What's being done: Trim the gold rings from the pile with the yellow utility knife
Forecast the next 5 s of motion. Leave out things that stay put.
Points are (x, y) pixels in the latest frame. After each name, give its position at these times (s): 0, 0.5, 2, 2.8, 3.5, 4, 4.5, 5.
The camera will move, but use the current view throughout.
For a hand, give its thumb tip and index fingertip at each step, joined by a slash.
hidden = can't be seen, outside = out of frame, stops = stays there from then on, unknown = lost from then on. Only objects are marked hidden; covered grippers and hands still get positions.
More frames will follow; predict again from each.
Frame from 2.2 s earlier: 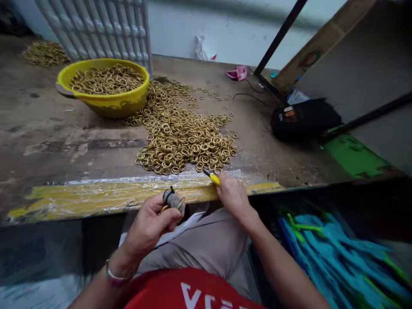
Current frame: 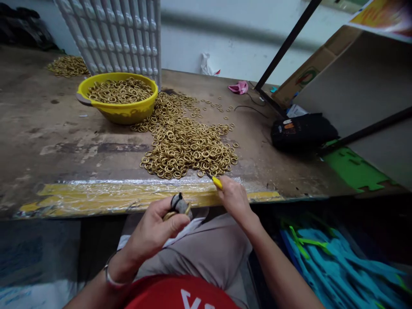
yellow utility knife: (216, 182) (205, 173) (205, 171) (207, 187) (200, 199) (212, 188) (213, 187) (198, 202)
gold ring: hidden (193, 182) (185, 200) hidden hidden hidden hidden hidden
left hand: (189, 217)/(182, 224) (178, 197)/(180, 200) (186, 202)/(186, 209) (186, 192)/(186, 198) (193, 195)/(191, 200) (192, 195)/(191, 206) (192, 199)/(190, 207) (190, 196)/(191, 203)
right hand: (220, 186)/(216, 186) (196, 180)/(201, 186) (212, 174)/(209, 174) (194, 190)/(196, 196) (208, 200)/(201, 198) (208, 190)/(205, 191) (200, 188)/(203, 199) (208, 203)/(198, 200)

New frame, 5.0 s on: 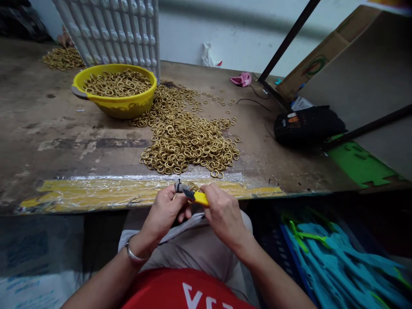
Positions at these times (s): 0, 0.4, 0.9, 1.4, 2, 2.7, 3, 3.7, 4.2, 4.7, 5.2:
yellow utility knife: (200, 197) (201, 195) (211, 183) (214, 188) (218, 196) (203, 203) (203, 205) (226, 195) (216, 192) (221, 204) (210, 208)
small bunch of gold rings: hidden hidden (173, 204) (176, 203) (188, 210) (175, 204) (175, 204) (178, 209) (183, 213) (178, 210) (178, 208)
gold ring: (192, 186) (192, 187) (194, 199) (193, 196) (193, 200) (192, 196) (193, 196) (196, 203) (200, 213) (196, 206) (195, 202)
left hand: (191, 191)/(192, 198) (192, 193)/(191, 198) (187, 199)/(185, 206) (189, 201)/(188, 196) (192, 204)/(197, 207) (194, 205)/(190, 207) (195, 206)/(194, 204) (199, 211)/(197, 211) (202, 220)/(202, 221) (199, 213)/(196, 216) (199, 212)/(197, 209)
right hand: (210, 198)/(200, 195) (212, 196)/(203, 194) (196, 188)/(192, 192) (198, 193)/(195, 195) (196, 201)/(194, 196) (212, 204)/(201, 199) (212, 206)/(200, 202) (204, 202)/(199, 200) (199, 201)/(205, 210) (205, 205)/(201, 210) (219, 209)/(205, 205)

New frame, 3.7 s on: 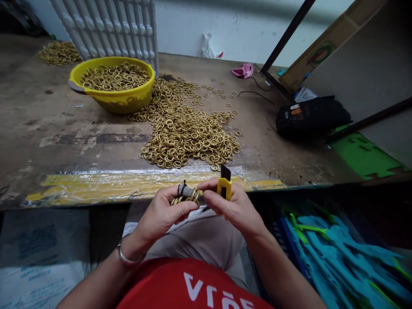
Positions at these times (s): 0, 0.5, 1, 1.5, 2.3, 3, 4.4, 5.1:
yellow utility knife: (225, 186) (215, 183) (219, 195) (209, 200) (233, 173) (220, 166) (213, 190) (202, 187)
small bunch of gold rings: (177, 201) (182, 205) (177, 202) (177, 200) (175, 220) hidden hidden hidden
gold ring: (194, 195) (199, 204) (195, 197) (194, 193) (192, 216) hidden hidden hidden
gold ring: hidden hidden hidden hidden hidden (206, 172) (200, 184) hidden
left hand: (198, 203)/(196, 203) (201, 211)/(201, 212) (198, 204)/(195, 207) (198, 203)/(196, 201) (190, 224)/(185, 228) (192, 203)/(192, 197) (198, 188)/(198, 194) (192, 186)/(191, 195)
right hand: (202, 193)/(198, 191) (197, 192)/(204, 201) (204, 196)/(200, 201) (219, 201)/(205, 197) (229, 174)/(230, 180) (206, 170)/(209, 176) (210, 188)/(206, 190) (215, 181)/(211, 184)

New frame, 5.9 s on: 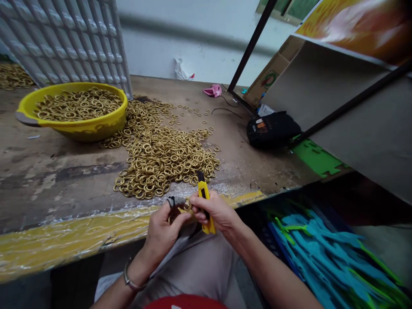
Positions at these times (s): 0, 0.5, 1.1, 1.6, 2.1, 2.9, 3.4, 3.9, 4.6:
yellow utility knife: (205, 201) (202, 214) (197, 220) (203, 189) (191, 182) (205, 200) (195, 216) (203, 190) (203, 195)
gold ring: (187, 205) (184, 212) (186, 216) (188, 220) hidden hidden hidden hidden hidden
gold ring: hidden hidden hidden hidden hidden (184, 212) (180, 213) (176, 214) hidden
left hand: (188, 213)/(184, 208) (183, 214)/(181, 218) (189, 222)/(188, 224) (184, 222)/(186, 229) (180, 207)/(179, 217) (181, 213)/(184, 215) (185, 219)/(183, 225) (173, 216)/(173, 227) (178, 209)/(175, 213)
right hand: (190, 198)/(195, 205) (198, 215)/(196, 220) (203, 223)/(198, 221) (210, 191)/(205, 189) (196, 185)/(196, 185) (187, 211)/(190, 216) (203, 218)/(193, 215) (207, 194)/(205, 194) (187, 197)/(189, 204)

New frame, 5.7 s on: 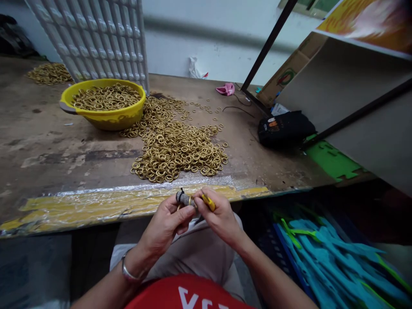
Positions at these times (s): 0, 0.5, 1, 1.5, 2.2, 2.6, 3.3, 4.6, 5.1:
yellow utility knife: (209, 202) (199, 207) (223, 172) (236, 169) (218, 150) (215, 157) (219, 159) (220, 215) (211, 226)
large pile of gold rings: (179, 151) (179, 151) (179, 151) (179, 151) (182, 152) (182, 164) (177, 169) stops
gold ring: hidden hidden hidden hidden hidden hidden hidden (201, 208) (190, 233)
right hand: (197, 201)/(195, 206) (203, 204)/(193, 201) (212, 174)/(213, 179) (239, 156)/(227, 161) (222, 135)/(210, 139) (216, 140)/(206, 144) (222, 144)/(211, 152) (213, 205)/(208, 205) (195, 229)/(192, 231)

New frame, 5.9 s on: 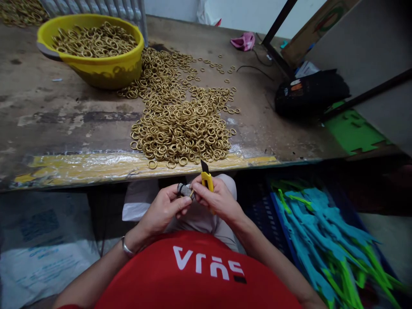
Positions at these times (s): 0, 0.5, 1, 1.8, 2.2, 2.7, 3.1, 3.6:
yellow utility knife: (207, 179) (199, 198) (198, 170) (192, 166) (186, 186) (172, 181) (147, 171) (183, 183)
small bunch of gold rings: hidden hidden hidden hidden hidden hidden (134, 213) (148, 190)
gold ring: (192, 193) (189, 187) (173, 192) hidden hidden hidden hidden hidden
gold ring: hidden hidden hidden (171, 177) (173, 178) (162, 204) hidden hidden
gold ring: (153, 164) (153, 164) (153, 164) (153, 164) (153, 164) (153, 164) (158, 170) (166, 179)
left hand: (192, 198)/(191, 200) (191, 195)/(187, 200) (172, 193)/(171, 203) (170, 180)/(177, 182) (171, 182)/(172, 187) (158, 201)/(158, 214) (135, 200)/(142, 207) (166, 186)/(167, 183)
right hand: (192, 184)/(193, 190) (206, 201)/(200, 199) (205, 172)/(198, 169) (175, 172)/(178, 176) (191, 187)/(182, 185) (182, 177)/(174, 176) (159, 172)/(156, 172) (167, 177)/(175, 181)

